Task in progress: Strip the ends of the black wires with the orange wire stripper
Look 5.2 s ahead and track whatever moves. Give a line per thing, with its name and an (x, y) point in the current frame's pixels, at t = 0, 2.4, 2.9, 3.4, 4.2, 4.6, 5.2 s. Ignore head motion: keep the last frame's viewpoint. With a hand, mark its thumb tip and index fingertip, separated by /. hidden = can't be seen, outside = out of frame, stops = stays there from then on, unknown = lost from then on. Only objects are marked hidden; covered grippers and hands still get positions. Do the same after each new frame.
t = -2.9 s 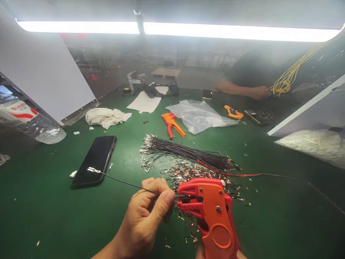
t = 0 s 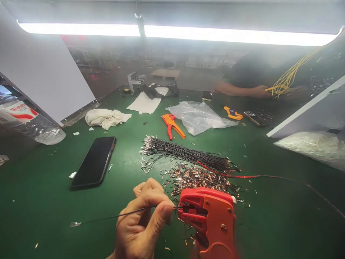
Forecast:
orange and red wire stripper: hidden hidden hidden (216, 223) (221, 219) (274, 202) (259, 204)
black wire with metal terminal: (127, 214) (118, 222) (116, 224) (115, 224) (115, 225) (136, 225) (148, 220)
left hand: (168, 204)/(172, 218) (170, 202)/(173, 216) (169, 203)/(172, 217) (167, 204)/(170, 217) (164, 200)/(167, 211) (177, 211)/(181, 228) (184, 219)/(187, 237)

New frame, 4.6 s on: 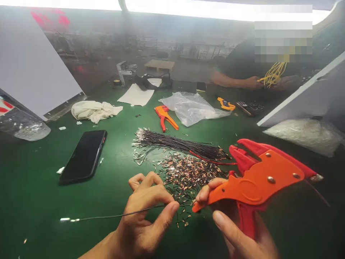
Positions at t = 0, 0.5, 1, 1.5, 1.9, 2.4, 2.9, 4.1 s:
orange and red wire stripper: (258, 183) (244, 186) (214, 179) (202, 177) (199, 174) (216, 167) (234, 171) (192, 201)
black wire with metal terminal: (125, 214) (138, 209) (132, 229) (136, 250) (133, 245) (130, 239) (126, 232) hidden
left hand: (167, 199)/(171, 214) (175, 206)/(176, 221) (174, 212)/(178, 228) (176, 210)/(177, 229) (174, 210)/(174, 234) (171, 206)/(169, 229) (166, 197)/(169, 216) (150, 207)/(141, 238)
right hand: (218, 207)/(213, 190) (243, 229)/(217, 192) (204, 208)/(191, 198) (202, 208)/(190, 207) (199, 202)/(187, 195) (206, 190)/(197, 184) (232, 206)/(228, 211) (214, 255)/(175, 200)

